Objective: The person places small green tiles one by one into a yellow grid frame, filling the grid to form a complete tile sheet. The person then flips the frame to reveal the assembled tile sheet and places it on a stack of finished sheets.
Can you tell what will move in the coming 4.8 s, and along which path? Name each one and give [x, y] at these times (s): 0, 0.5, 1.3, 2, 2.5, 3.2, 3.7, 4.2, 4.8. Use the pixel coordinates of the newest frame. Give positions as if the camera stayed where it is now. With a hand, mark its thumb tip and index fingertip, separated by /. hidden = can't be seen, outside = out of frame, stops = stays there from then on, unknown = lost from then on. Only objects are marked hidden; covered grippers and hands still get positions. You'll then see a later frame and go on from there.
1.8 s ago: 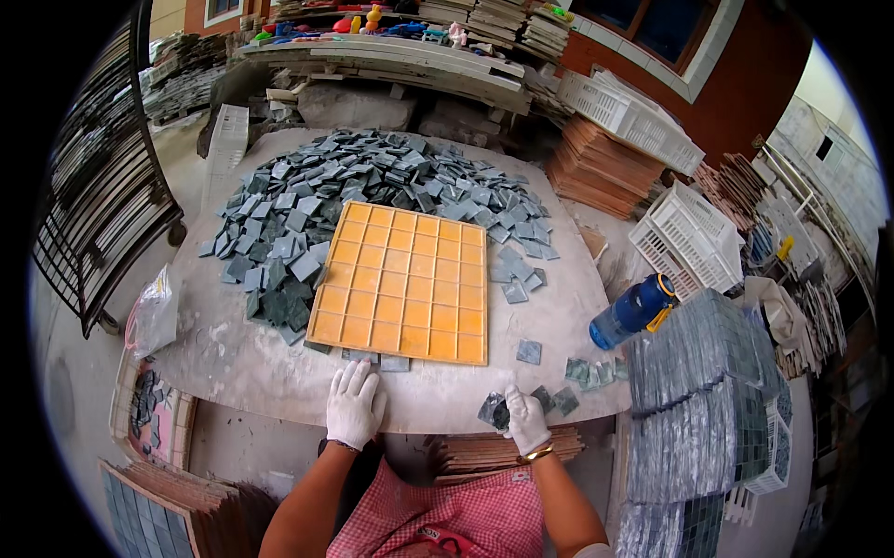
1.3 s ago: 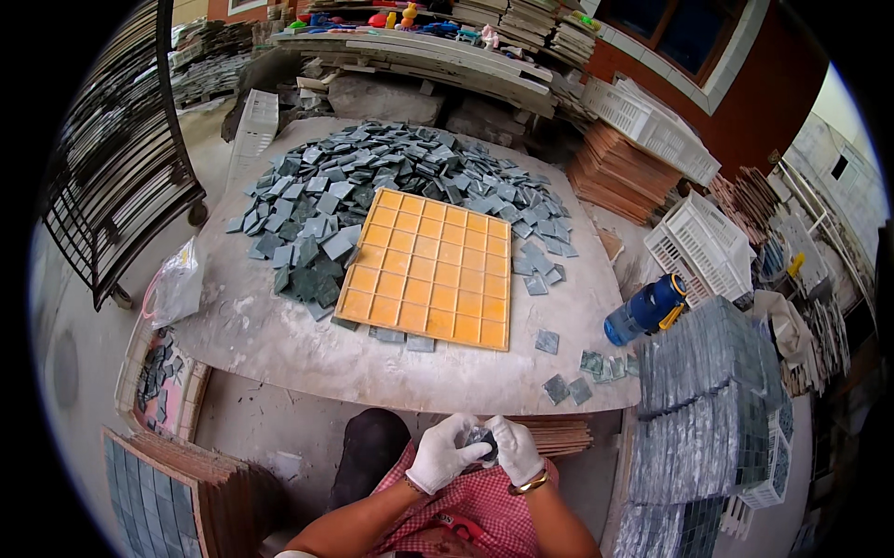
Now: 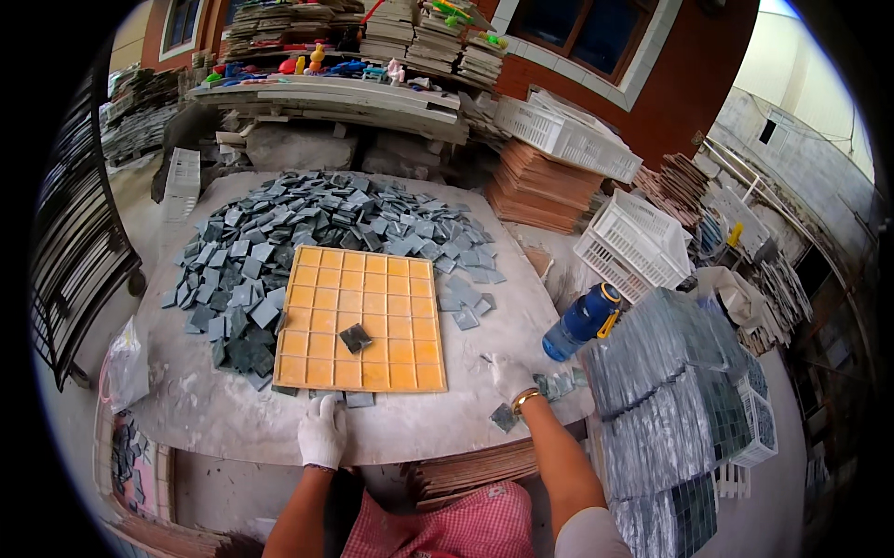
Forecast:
grey-green square tile: [486, 361] [505, 397] [497, 412] [442, 496] [434, 498] hidden hidden hidden hidden
small green square tile: [504, 416] [504, 416] [504, 416] [504, 416] [504, 416] [504, 416] [505, 417] [530, 412] [540, 359]
bunch of green marbled tiles: [559, 382] [559, 382] [559, 382] [559, 382] [559, 382] [559, 382] [559, 382] [559, 382] [533, 381]
left hand: [340, 412]/[333, 400] [340, 412]/[334, 400] [335, 408]/[331, 400] [433, 486]/[432, 474] [424, 491]/[428, 480] [253, 350]/[239, 329] [270, 393]/[266, 374] stops
right hand: [491, 369]/[491, 355] [515, 389]/[509, 389] [490, 423]/[501, 398] [452, 474]/[441, 485] [450, 488]/[444, 480] [493, 446]/[502, 429] [493, 424]/[514, 403] [517, 424]/[535, 404] [550, 366]/[560, 356]

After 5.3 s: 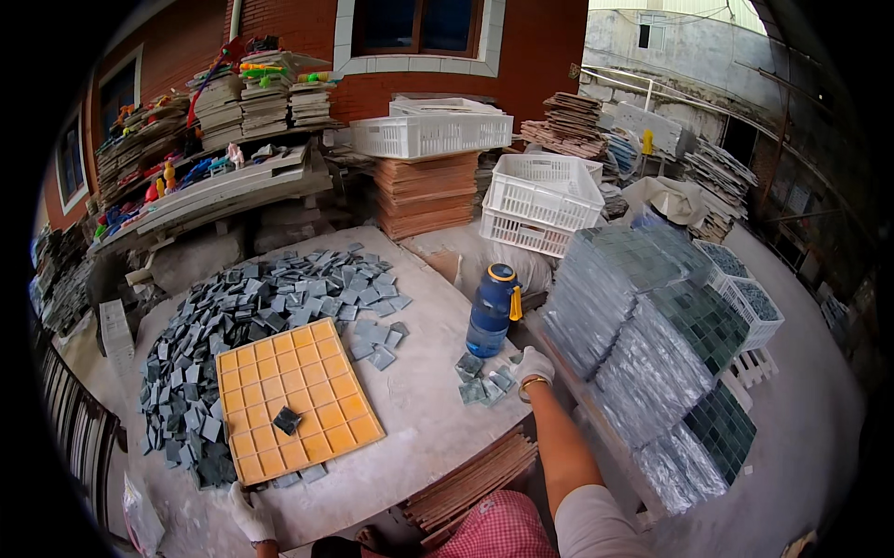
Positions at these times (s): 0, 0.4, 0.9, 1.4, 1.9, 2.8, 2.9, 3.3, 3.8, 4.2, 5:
bunch of green marbled tiles: [492, 385] [477, 389] [492, 383] [480, 381] [487, 384] [479, 396] [472, 398] [468, 397] [464, 405] [489, 391] [510, 376]
right hand: [512, 368]/[528, 355] [477, 399]/[493, 373] [451, 411]/[454, 390] [484, 391]/[486, 368] [486, 385]/[501, 363] [475, 408]/[489, 383] [469, 410]/[481, 377] [463, 411]/[475, 383] [460, 420]/[465, 380] [491, 398]/[496, 374] [508, 385]/[525, 359]

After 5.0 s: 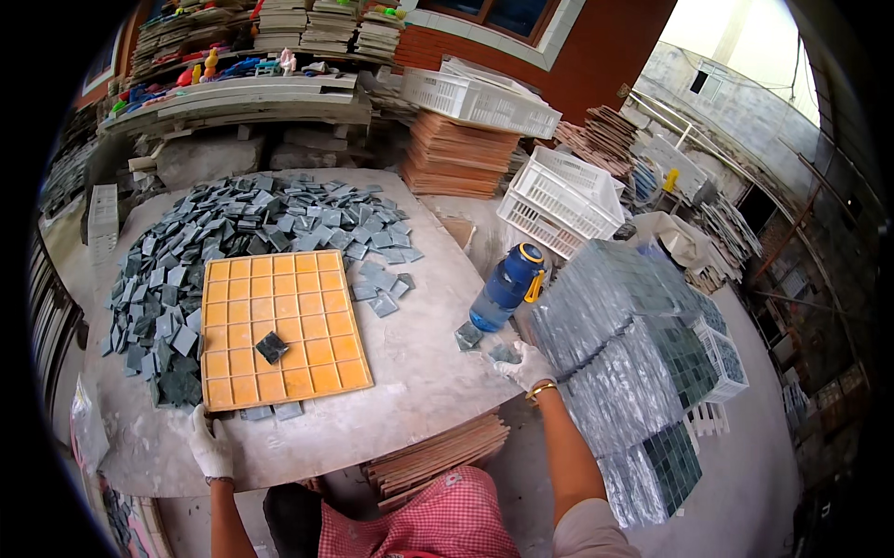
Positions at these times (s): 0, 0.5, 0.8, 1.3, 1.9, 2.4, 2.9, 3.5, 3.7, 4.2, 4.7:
bunch of green marbled tiles: [503, 356] [508, 363] [506, 362] [506, 361] [492, 353] [492, 373] stops
right hand: [498, 364]/[518, 343] [516, 343]/[520, 345] [501, 375]/[515, 355] [515, 357]/[527, 351] [489, 365]/[509, 353] [485, 387]/[496, 362] [501, 380]/[510, 354] [519, 354]/[498, 342] [490, 371]/[497, 348] [495, 374]/[507, 345] [489, 378]/[506, 350]

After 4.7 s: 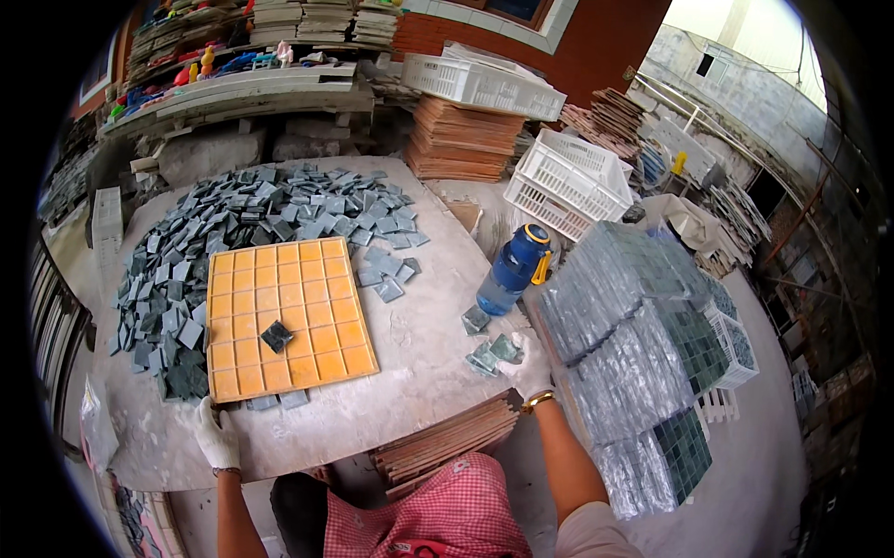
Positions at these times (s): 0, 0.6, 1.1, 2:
bunch of green marbled tiles: [493, 354] [478, 357] [489, 331] [510, 332]
left hand: [218, 414]/[207, 398] [217, 414]/[206, 397] [217, 419]/[206, 402] [256, 375]/[253, 355]
right hand: [497, 362]/[513, 334] [466, 374]/[487, 335] [477, 343]/[502, 318] [446, 505]/[450, 493]

